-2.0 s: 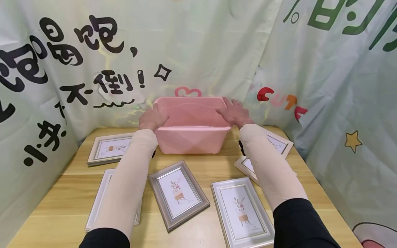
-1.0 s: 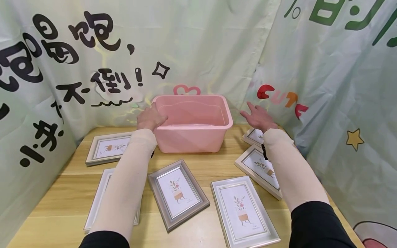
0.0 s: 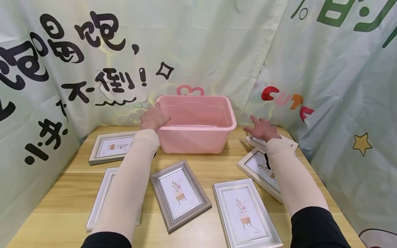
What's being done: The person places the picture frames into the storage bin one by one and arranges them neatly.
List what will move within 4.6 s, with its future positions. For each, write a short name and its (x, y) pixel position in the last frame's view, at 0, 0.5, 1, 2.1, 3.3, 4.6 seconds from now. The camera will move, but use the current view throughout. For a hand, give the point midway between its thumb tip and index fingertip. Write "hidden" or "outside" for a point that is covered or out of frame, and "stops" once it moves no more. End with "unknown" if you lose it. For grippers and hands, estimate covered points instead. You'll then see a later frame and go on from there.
cream wooden picture frame: (272, 143) (272, 143) (272, 143) (273, 143) (275, 132) (278, 126)
right hand: (252, 121) (251, 130) (248, 134) (250, 141) (260, 123) (273, 113)

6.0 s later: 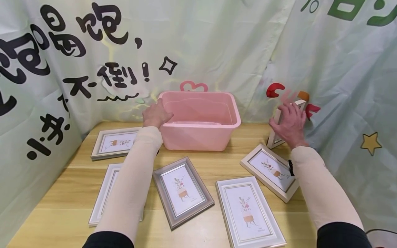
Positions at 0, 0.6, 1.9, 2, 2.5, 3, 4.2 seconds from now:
cream wooden picture frame: (286, 124) (286, 124) (294, 131) (294, 131) (295, 133) (295, 133) (292, 130)
right hand: (279, 114) (280, 113) (283, 113) (283, 114) (287, 116) (296, 118) (294, 110)

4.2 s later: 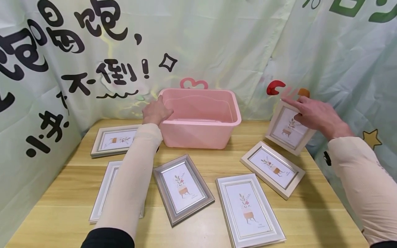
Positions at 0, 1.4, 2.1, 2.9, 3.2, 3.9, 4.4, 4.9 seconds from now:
cream wooden picture frame: (292, 127) (266, 95) (266, 74) (245, 82) (244, 89) (238, 97) (233, 102) (231, 107)
right hand: (294, 108) (282, 71) (288, 51) (267, 59) (264, 66) (254, 75) (247, 81) (242, 86)

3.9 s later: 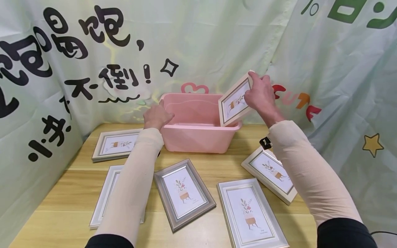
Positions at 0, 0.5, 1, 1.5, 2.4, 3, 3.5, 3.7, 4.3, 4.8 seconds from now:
cream wooden picture frame: (238, 101) (234, 106) (231, 111) (228, 115) stops
right hand: (254, 79) (247, 85) (242, 90) (238, 94) (233, 101) (232, 104) (232, 94) (235, 93) (238, 103) (246, 111)

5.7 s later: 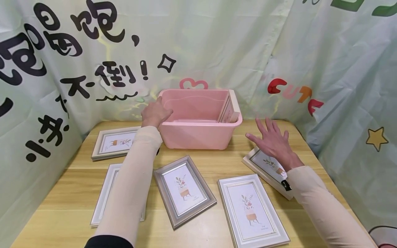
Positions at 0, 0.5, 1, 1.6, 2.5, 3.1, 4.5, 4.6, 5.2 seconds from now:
cream wooden picture frame: (274, 169) (274, 169) (274, 169) (273, 168) (273, 168) (274, 166) (273, 152) (273, 151) (272, 143)
right hand: (257, 126) (255, 142) (252, 151) (251, 158) (251, 159) (254, 155) (260, 134) (261, 133) (266, 126)

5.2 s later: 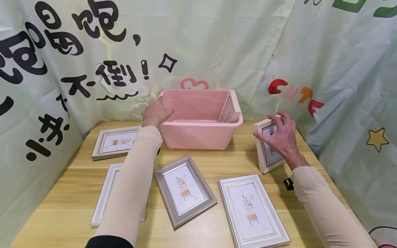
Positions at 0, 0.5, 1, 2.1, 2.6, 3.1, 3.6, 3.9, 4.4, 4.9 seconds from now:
cream wooden picture frame: (273, 143) (274, 139) (278, 138) (277, 139) (274, 141) (274, 144) (275, 143) (274, 144) (275, 133) (272, 122)
right hand: (266, 126) (270, 123) (280, 123) (280, 129) (279, 131) (281, 132) (282, 131) (280, 130) (284, 117) (284, 105)

